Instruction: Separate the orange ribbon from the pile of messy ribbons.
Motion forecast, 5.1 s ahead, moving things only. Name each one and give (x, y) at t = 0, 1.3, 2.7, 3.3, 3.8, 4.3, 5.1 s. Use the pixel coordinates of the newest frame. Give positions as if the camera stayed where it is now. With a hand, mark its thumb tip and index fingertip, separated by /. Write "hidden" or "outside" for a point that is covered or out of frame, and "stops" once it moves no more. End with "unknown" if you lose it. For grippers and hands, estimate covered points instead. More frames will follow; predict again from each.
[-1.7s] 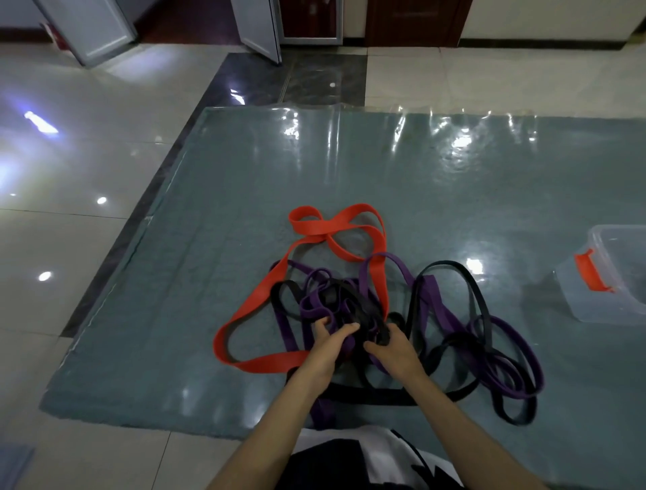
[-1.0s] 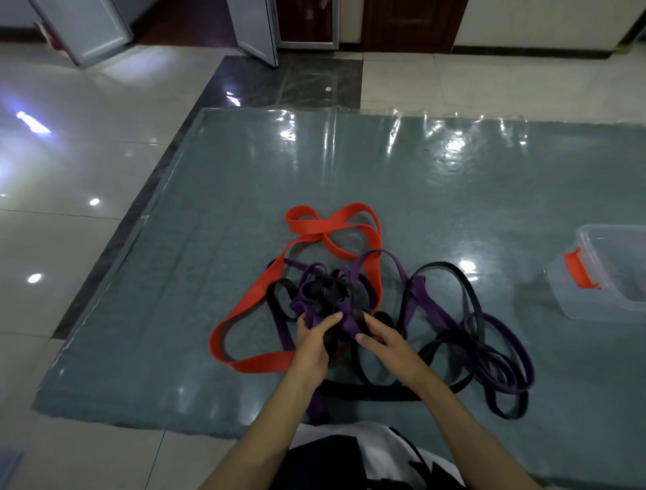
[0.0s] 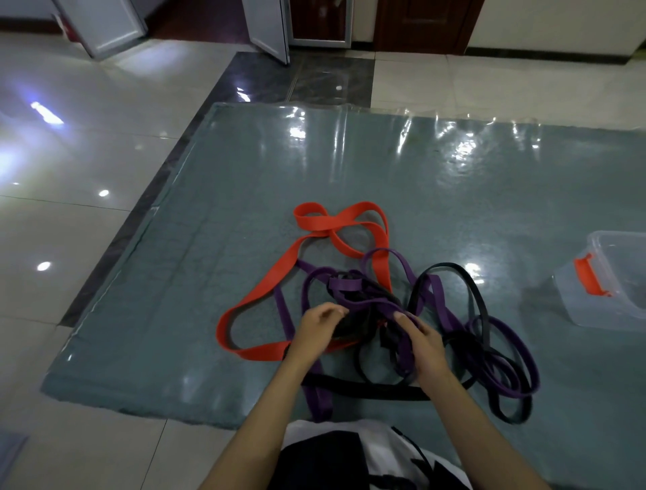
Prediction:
purple ribbon: (358, 298) (333, 305) (340, 293) (334, 259) (339, 286) (340, 281) (333, 277)
tangled black ribbons: (368, 331) (358, 330) (359, 328) (359, 318) (364, 334) (357, 330) (348, 333)
left hand: (341, 313)/(348, 314) (292, 336)/(298, 335) (309, 318)/(315, 305) (313, 247)/(326, 232) (322, 302)/(342, 282) (319, 302)/(342, 297) (334, 287)/(312, 296)
right hand: (392, 315)/(394, 314) (383, 338)/(377, 331) (384, 342)/(382, 337) (365, 343)/(377, 333) (375, 329)/(384, 315) (324, 318)/(364, 289) (359, 284)/(368, 285)

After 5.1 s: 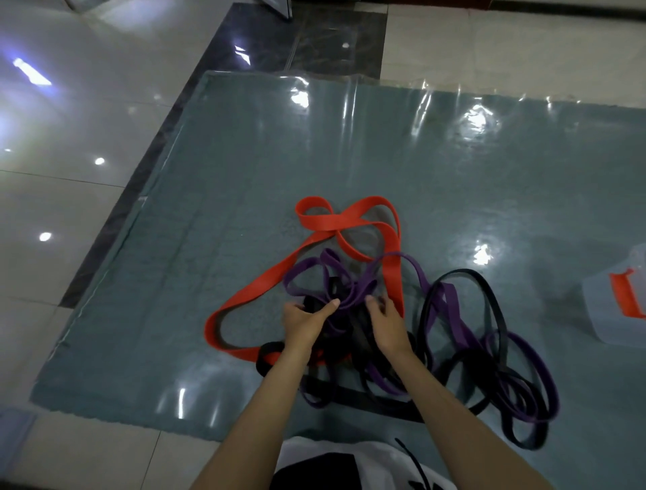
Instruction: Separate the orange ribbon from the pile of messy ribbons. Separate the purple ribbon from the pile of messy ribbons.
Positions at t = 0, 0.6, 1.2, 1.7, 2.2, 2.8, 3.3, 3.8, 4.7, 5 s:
orange ribbon: (303, 251) (303, 251) (303, 251) (303, 251) (312, 249) (330, 233) (322, 251) (326, 246) outside outside
purple ribbon: (338, 285) (350, 296) (466, 317) (463, 310) (463, 303) stops
tangled black ribbons: (353, 343) (367, 349) (452, 382) (441, 375) (443, 358) stops
left hand: (340, 301)/(314, 307) (356, 301)/(347, 294) (474, 346)/(436, 317) (392, 326)/(382, 323) (365, 303)/(356, 301) (339, 240)/(323, 205) (322, 272)/(301, 231) (320, 268)/(309, 249) outside outside
right hand: (367, 297)/(377, 294) (364, 299)/(384, 277) (487, 350)/(527, 334) (423, 353)/(418, 323) (400, 332)/(397, 315) (394, 299)/(391, 284) (375, 264)/(376, 220) (369, 253)/(368, 252) outside outside

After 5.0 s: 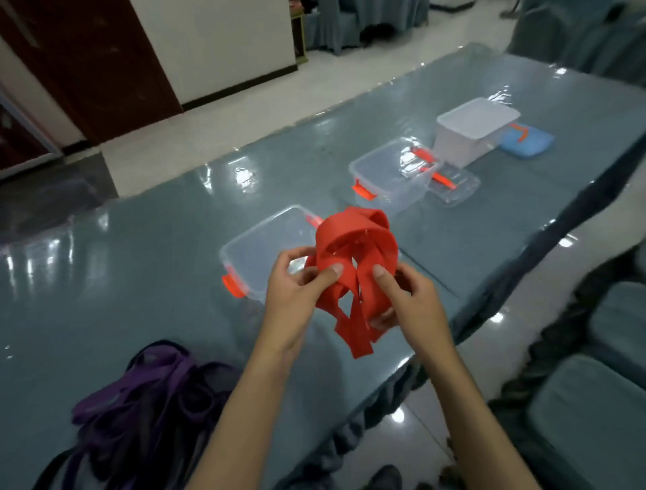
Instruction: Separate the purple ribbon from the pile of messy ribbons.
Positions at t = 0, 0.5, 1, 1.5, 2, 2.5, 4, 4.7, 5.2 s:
orange ribbon: (355, 265) (515, 191) (575, 95) (594, 69) (543, 136) (547, 125) hidden hidden hidden
left hand: (340, 268)/(319, 253) (480, 207)/(461, 196) (535, 125)/(524, 116) (566, 94)/(553, 90) (533, 161)/(518, 157) (528, 161)/(510, 154) (369, 345)/(360, 347) (231, 410)/(228, 408) (164, 449)/(122, 444)
right hand: (374, 266)/(370, 271) (517, 201)/(503, 220) (570, 114)/(556, 136) (580, 98)/(575, 106) (547, 159)/(537, 153) (549, 145)/(541, 136) (388, 284)/(375, 288) (288, 339)/(282, 337) (227, 378)/(223, 375)

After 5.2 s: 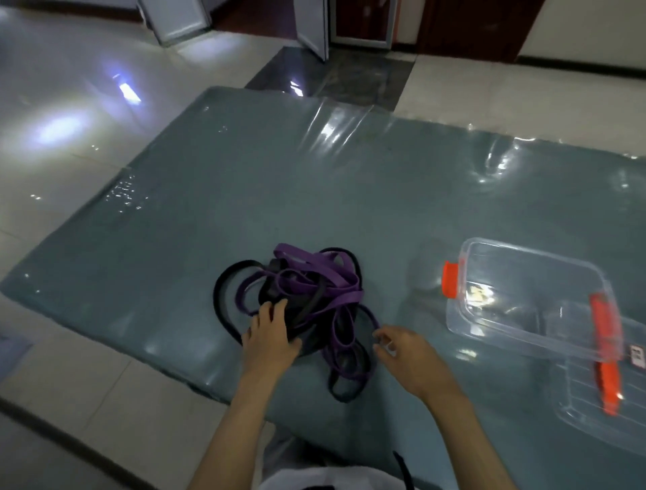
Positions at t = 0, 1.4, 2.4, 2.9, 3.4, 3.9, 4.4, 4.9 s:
purple ribbon: (318, 275) (318, 275) (296, 264) (318, 280) (324, 285) (308, 285) (313, 215) (317, 269)
tangled black ribbons: (293, 308) (267, 304) (269, 303) (260, 294) (266, 302) (250, 306) (228, 267) (243, 280)
left hand: (299, 334)/(285, 300) (245, 295)/(242, 287) (230, 267)/(241, 254) (286, 258)/(284, 244) (281, 286)/(275, 273) (255, 282)/(247, 277) (229, 195)/(221, 193) (240, 268)/(233, 226)
right hand: (377, 346)/(375, 337) (276, 325)/(281, 311) (315, 247)/(310, 246) (331, 280)/(329, 295) (332, 299)/(352, 297) (318, 309)/(327, 306) (318, 236)/(330, 235) (341, 282)/(337, 297)

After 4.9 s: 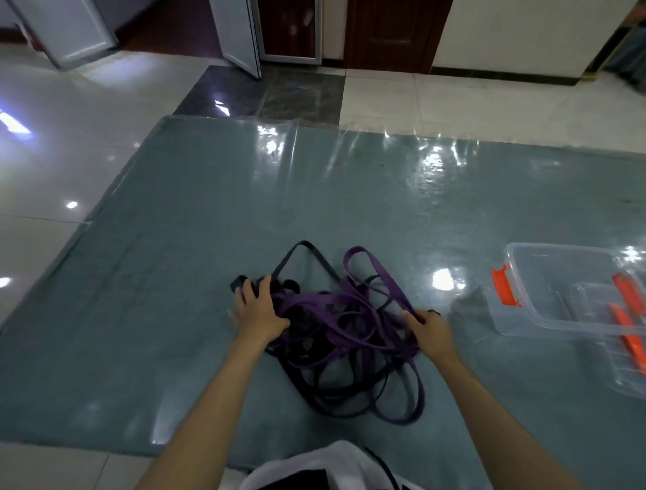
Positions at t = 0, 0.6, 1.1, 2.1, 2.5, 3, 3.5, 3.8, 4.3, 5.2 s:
purple ribbon: (363, 303) (372, 274) (330, 276) (324, 270) (351, 257) (365, 232) (379, 218) (395, 211) (481, 233) (618, 404)
left hand: (288, 323)/(267, 276) (380, 311)/(373, 287) (340, 224)/(342, 237) (336, 201)/(334, 232) (315, 188)/(336, 204) (355, 241)/(331, 196) (363, 189)/(369, 191) (397, 181)/(401, 187) (455, 231)/(445, 213) (507, 374)/(511, 363)
right hand: (403, 313)/(405, 330) (381, 246)/(384, 241) (343, 255)/(328, 252) (341, 236)/(316, 250) (355, 230)/(355, 218) (369, 181)/(366, 168) (396, 199)/(392, 187) (402, 220)/(397, 203) (490, 229)/(476, 224) outside

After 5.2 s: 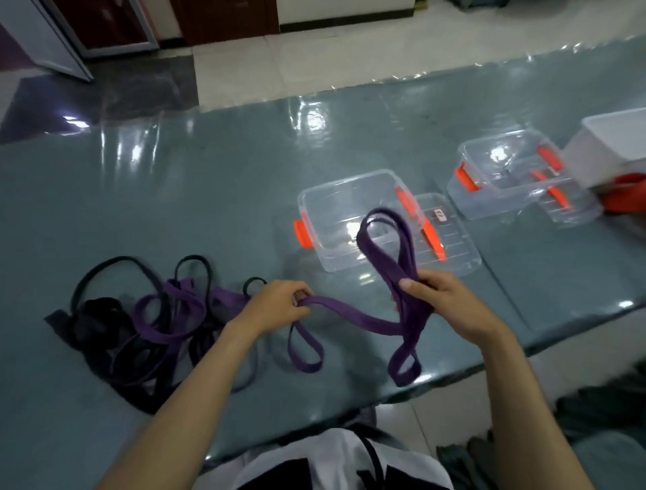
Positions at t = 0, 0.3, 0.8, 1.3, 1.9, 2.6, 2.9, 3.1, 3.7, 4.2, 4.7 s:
purple ribbon: (394, 298) (397, 321) (401, 309) (409, 310) stops
purple ribbon: (182, 315) (182, 315) (182, 315) (182, 315) (194, 324) (159, 326) (171, 326) (160, 324) (122, 326) stops
tangled black ribbons: (121, 338) (121, 338) (121, 338) (121, 338) (127, 350) (99, 341) (107, 342) (104, 343) (99, 344) (99, 346) (96, 362)
left hand: (306, 310)/(311, 299) (361, 310)/(355, 301) (356, 325)/(355, 312) (255, 344)/(254, 335) (179, 426)/(186, 382) (98, 374)/(91, 376) (97, 377)/(93, 366) (103, 393)/(106, 360) (135, 332)/(138, 327) (185, 349)/(183, 349) (187, 400)/(184, 347)
right hand: (401, 277)/(394, 285) (410, 310)/(406, 312) (428, 303)/(422, 286) (325, 315)/(319, 312) (242, 364)/(249, 338) (245, 296)/(254, 284) (259, 330)/(273, 315) (258, 330)/(276, 296) (237, 301)/(241, 307) (192, 288)/(209, 297) (189, 290)/(203, 298)

